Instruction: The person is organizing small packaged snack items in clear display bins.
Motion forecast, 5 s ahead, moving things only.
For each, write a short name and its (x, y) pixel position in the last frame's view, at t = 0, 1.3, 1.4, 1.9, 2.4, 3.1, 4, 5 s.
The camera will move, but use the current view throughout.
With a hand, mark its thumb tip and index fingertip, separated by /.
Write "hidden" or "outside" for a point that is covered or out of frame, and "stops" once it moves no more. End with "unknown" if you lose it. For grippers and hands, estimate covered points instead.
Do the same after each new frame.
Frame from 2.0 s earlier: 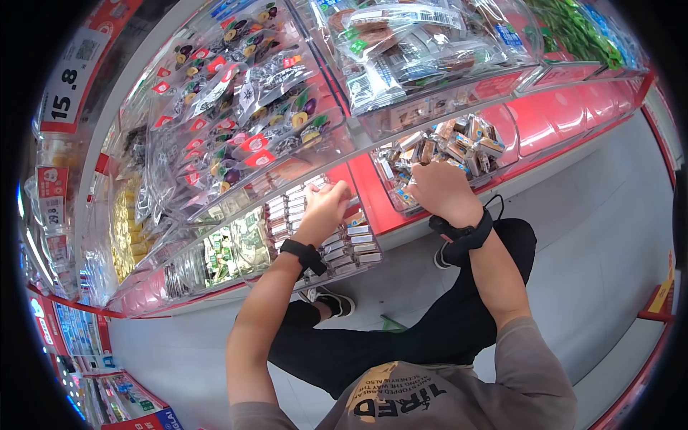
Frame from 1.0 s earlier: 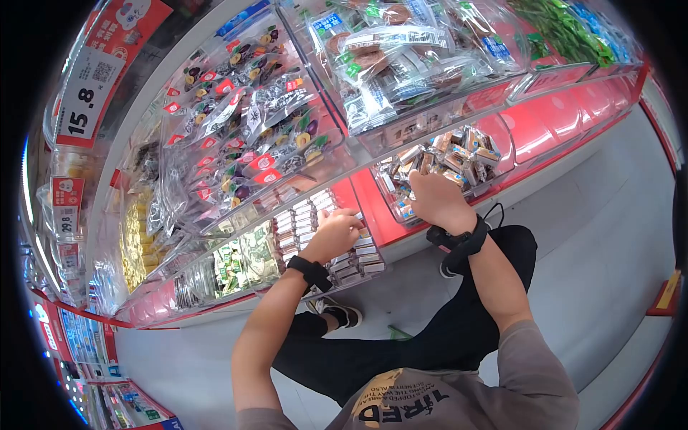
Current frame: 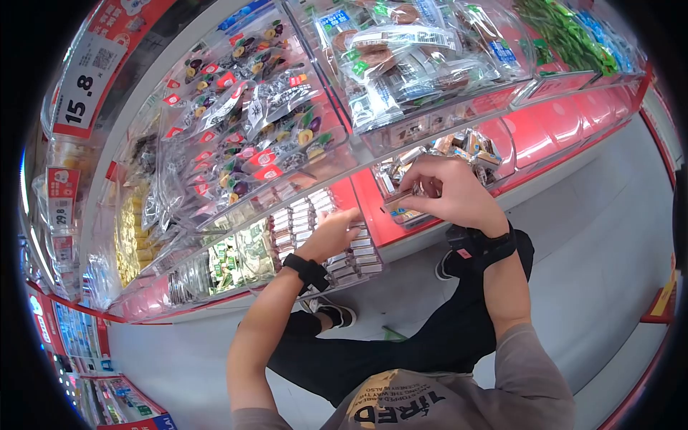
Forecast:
brown snack bar in clear wrapper: (397, 202) (338, 226) (339, 227) (350, 220) (351, 217) (354, 210) hidden hidden
left hand: (359, 232)/(362, 219) (349, 235)/(356, 216) (350, 238)/(354, 219) (357, 226)/(350, 222) (357, 227)/(355, 219) (359, 215)/(349, 207) (346, 223)/(356, 218) (350, 225)/(355, 212)
right hand: (407, 205)/(409, 190) (351, 228)/(346, 219) (355, 229)/(347, 218) (403, 169)/(404, 161) (409, 197)/(416, 197) (401, 204)/(408, 202) (412, 197)/(414, 197) (403, 181)/(405, 176)

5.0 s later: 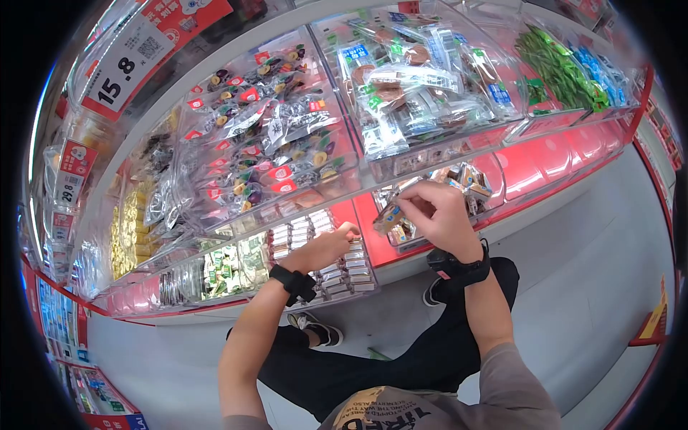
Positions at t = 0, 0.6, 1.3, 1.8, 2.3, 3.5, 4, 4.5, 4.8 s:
brown snack bar in clear wrapper: (388, 216) (342, 242) (352, 246) (347, 232) (351, 233) (354, 235) hidden hidden hidden
brown snack bar in clear wrapper: hidden hidden hidden hidden hidden (403, 197) (353, 225) (347, 236) (345, 233)
left hand: (349, 244)/(354, 233) (354, 256)/(351, 242) (353, 258)/(354, 246) (352, 238)/(342, 230) (349, 239)/(343, 233) (344, 235)/(353, 231) (354, 252)/(349, 229) (357, 251)/(350, 238) (350, 245)/(345, 243)
right hand: (403, 205)/(404, 201) (354, 244)/(358, 241) (353, 254)/(354, 242) (395, 206)/(395, 200) (419, 201)/(420, 196) (404, 203)/(402, 193) (371, 220)/(369, 214) (356, 233)/(361, 230) (353, 228)/(354, 220)

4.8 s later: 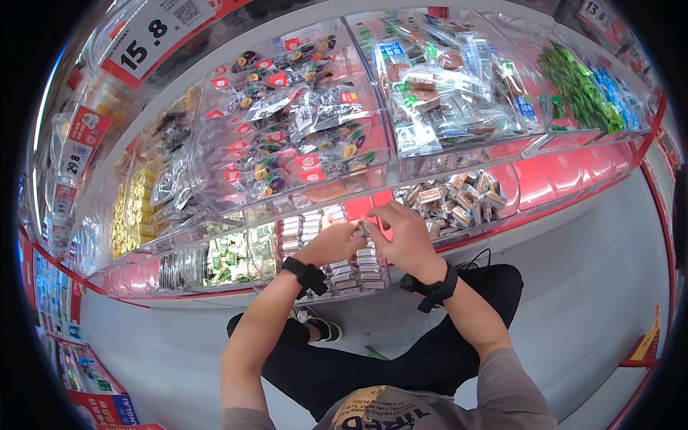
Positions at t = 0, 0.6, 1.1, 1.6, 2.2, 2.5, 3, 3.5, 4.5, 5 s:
brown snack bar in clear wrapper: (362, 229) (352, 210) (353, 207) hidden hidden hidden hidden hidden hidden hidden
brown snack bars in clear and silver wrappers: hidden hidden hidden hidden hidden hidden (424, 201) (418, 201) (412, 202) (405, 200)
left hand: (365, 242)/(359, 239) (355, 212)/(357, 224) (361, 210)/(356, 214) (358, 207)/(358, 216) (363, 220)/(364, 217) (363, 221)/(364, 216) (356, 227)/(360, 221) (360, 231)/(363, 220) stops
right hand: (373, 225)/(374, 217) (387, 216)/(388, 209) (392, 211)/(393, 206) (394, 210)/(395, 205) (441, 189)/(441, 186) (446, 196)/(445, 186) (433, 206)/(430, 193) (413, 211)/(415, 193) (410, 214)/(410, 194) (405, 212)/(404, 188)

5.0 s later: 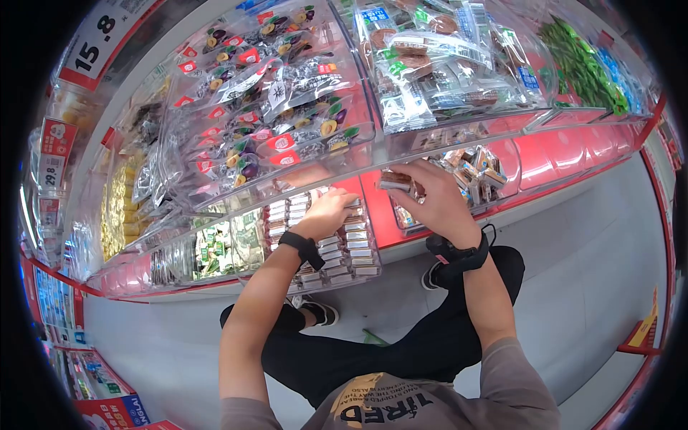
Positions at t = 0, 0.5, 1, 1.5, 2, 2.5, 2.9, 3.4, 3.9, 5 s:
brown snack bars in clear and silver wrappers: (396, 181) (399, 180) (394, 182) (391, 182) (390, 183) (391, 183) (392, 183) (395, 183) (395, 184) (365, 201)
left hand: (348, 212)/(357, 199) (342, 203)/(348, 191) (346, 214)/(348, 208) (348, 214)/(346, 213) (348, 212)/(346, 208) (351, 217)/(355, 211) (350, 219)/(353, 215) (352, 219)/(357, 206) (353, 224)/(357, 207) (351, 217)/(350, 202)
right hand: (396, 194)/(394, 166) (398, 191)/(399, 167) (392, 193)/(393, 172) (390, 192)/(392, 172) (390, 192)/(391, 174) (391, 193)/(391, 174) (393, 195)/(392, 171) (397, 194)/(395, 173) (396, 196)/(396, 175) (371, 210)/(372, 191)

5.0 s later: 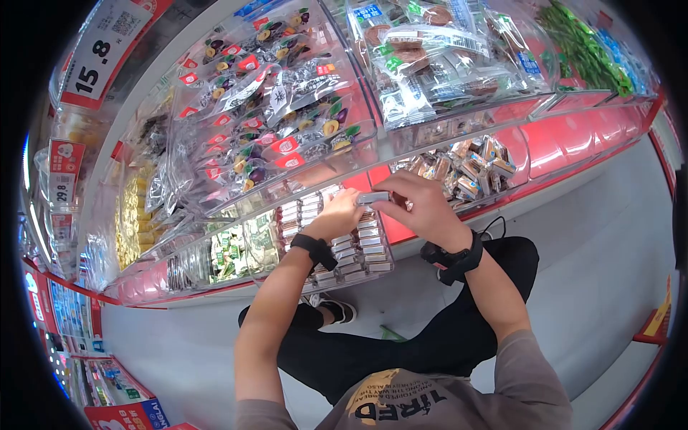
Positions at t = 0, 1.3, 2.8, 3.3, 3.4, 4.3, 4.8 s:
brown snack bars in clear and silver wrappers: (374, 198) (358, 212) (350, 194) (356, 188) hidden hidden hidden
left hand: (362, 214)/(361, 199) (367, 223)/(367, 214) (358, 198)/(349, 186) (363, 194)/(358, 183) (364, 198)/(361, 188) (369, 194)/(363, 186) (358, 196)/(367, 191)
right hand: (379, 207)/(378, 187) (367, 216)/(366, 209) (451, 170)/(459, 152) stops

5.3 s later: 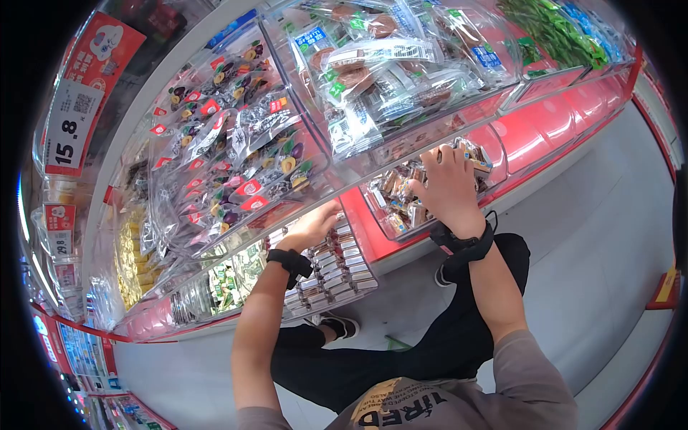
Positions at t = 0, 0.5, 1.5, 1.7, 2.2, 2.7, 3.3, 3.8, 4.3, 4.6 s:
brown snack bar in clear wrapper: hidden hidden (425, 173) (419, 190) (385, 211) (325, 245) (327, 238) (331, 227) (335, 218) (335, 215)
left hand: (332, 219)/(342, 207) (338, 225)/(343, 212) (331, 223)/(340, 211) (330, 219)/(339, 208) (331, 218)/(339, 211) (337, 244)/(337, 217) (345, 248)/(342, 223) (339, 243)/(345, 230) (338, 229)/(336, 211) (335, 224)/(327, 205)
right hand: (419, 182)/(427, 158) (418, 183)/(427, 160) (412, 174)/(419, 173) (399, 195)/(409, 193) (388, 232)/(393, 208) (339, 248)/(329, 240) (341, 249)/(332, 237) (344, 251)/(333, 245) (406, 187)/(402, 176) (399, 197)/(395, 183)

